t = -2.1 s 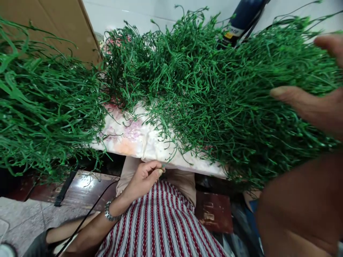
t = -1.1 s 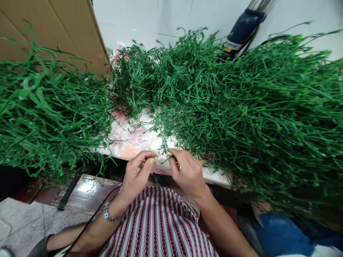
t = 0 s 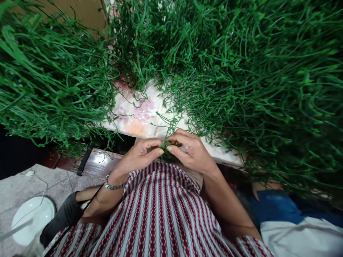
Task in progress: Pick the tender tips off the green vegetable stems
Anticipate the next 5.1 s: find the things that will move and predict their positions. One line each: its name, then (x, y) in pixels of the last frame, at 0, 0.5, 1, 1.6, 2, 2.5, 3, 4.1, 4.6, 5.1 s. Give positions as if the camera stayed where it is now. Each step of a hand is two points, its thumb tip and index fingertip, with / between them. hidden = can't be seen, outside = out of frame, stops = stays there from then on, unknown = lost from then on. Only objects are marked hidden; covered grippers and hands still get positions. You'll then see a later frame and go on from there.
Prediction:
branched green vegetable sprig: (166, 140) (169, 144) (170, 141) (169, 150) (174, 167) (173, 164) (160, 157) (173, 149) (175, 153) (174, 169)
left hand: (164, 150)/(160, 156) (169, 150)/(164, 154) (171, 155)/(161, 161) (168, 163)/(156, 169) (169, 173)/(159, 177) (169, 169)/(167, 175) (162, 161)/(162, 166) (171, 151)/(164, 153) (173, 160)/(167, 162) (171, 172)/(161, 175)
right hand: (169, 148)/(165, 143) (171, 151)/(170, 149) (170, 157)/(172, 155) (170, 160)/(171, 165) (174, 165)/(172, 171) (177, 167)/(173, 170) (185, 157)/(182, 164) (171, 154)/(170, 153) (172, 161)/(174, 164) unknown

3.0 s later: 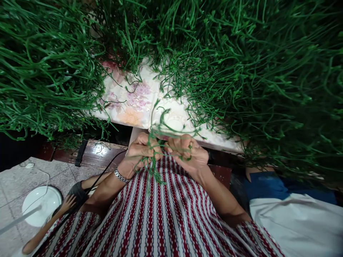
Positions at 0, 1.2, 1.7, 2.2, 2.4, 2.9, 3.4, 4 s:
branched green vegetable sprig: (158, 146) (173, 137) (174, 142) (173, 158) (175, 157) (161, 135) (165, 128) (170, 134)
small bunch of green tips: hidden hidden hidden hidden hidden (186, 143) (176, 138) (175, 143)
left hand: (160, 151)/(160, 156) (170, 139)/(163, 142) (172, 149)/(166, 152) (171, 162)/(160, 166) (170, 162)/(161, 165) (163, 134)/(159, 137) (170, 130)/(165, 132) (168, 143)/(167, 136)
right hand: (186, 146)/(182, 153) (171, 143)/(169, 141) (172, 150)/(173, 153) unknown

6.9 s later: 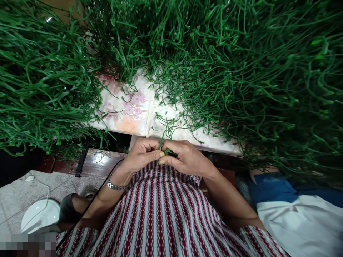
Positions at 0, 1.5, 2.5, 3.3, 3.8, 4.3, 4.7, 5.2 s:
branched green vegetable sprig: (162, 138) (153, 133) (161, 130) (172, 140) (162, 140) (167, 151) (169, 154) (167, 164)
small bunch of green tips: (169, 152) (172, 151) (201, 169) (182, 151) (177, 158) (183, 156) (178, 153) (175, 157)
left hand: (166, 153)/(156, 158) (161, 141)/(162, 145) (161, 141)/(158, 151) (165, 149)/(168, 141) (162, 143)/(158, 142) (163, 149)/(164, 148) (166, 151)/(167, 152) (164, 163)/(157, 170)
right hand: (159, 161)/(165, 157) (164, 155)/(163, 159) (190, 166)/(186, 170) (174, 145)/(174, 142) (168, 156)/(163, 149) (176, 154)/(171, 145) (168, 156)/(169, 150) (178, 163)/(178, 165)

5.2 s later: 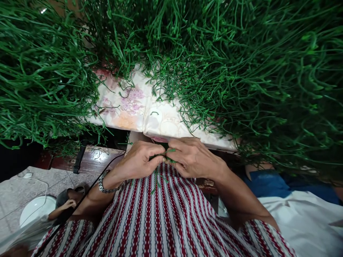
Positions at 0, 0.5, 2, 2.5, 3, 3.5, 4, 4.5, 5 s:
branched green vegetable sprig: (163, 158) (127, 188) (169, 148) (169, 148) (166, 147) (166, 170) (162, 186) (165, 157) (163, 182)
small bunch of green tips: (171, 152) (228, 181) (187, 142) (177, 147) (172, 149) (176, 164) (182, 171) (175, 154) (182, 179)
left hand: (161, 157)/(154, 164) (137, 162)/(145, 166) (171, 145)/(169, 145) (166, 146)/(170, 145) (161, 146)/(164, 150) (166, 166)/(162, 175) (166, 178)/(159, 182) (164, 153)/(167, 156) (161, 179)/(156, 184)
right hand: (174, 158)/(175, 160) (197, 182)/(216, 185) (173, 152)/(169, 132) (173, 148)/(171, 145) (172, 147)/(167, 140) (168, 172)/(179, 172) (177, 184)/(177, 183) (163, 157)/(166, 158) (176, 196)/(181, 195)

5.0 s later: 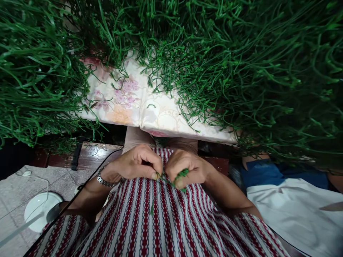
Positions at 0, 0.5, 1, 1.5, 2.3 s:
branched green vegetable sprig: (162, 178) (158, 143) (161, 144) hidden hidden
small bunch of green tips: (182, 174) (172, 141) (170, 145) (171, 149) hidden
left hand: (160, 175)/(154, 180) (161, 143)/(158, 148) (161, 140)/(163, 142) (156, 137)/(155, 142) (149, 133)/(146, 140)
right hand: (175, 192)/(181, 190) (160, 152)/(161, 143) (158, 148)/(160, 148) (163, 157)/(162, 158) unknown

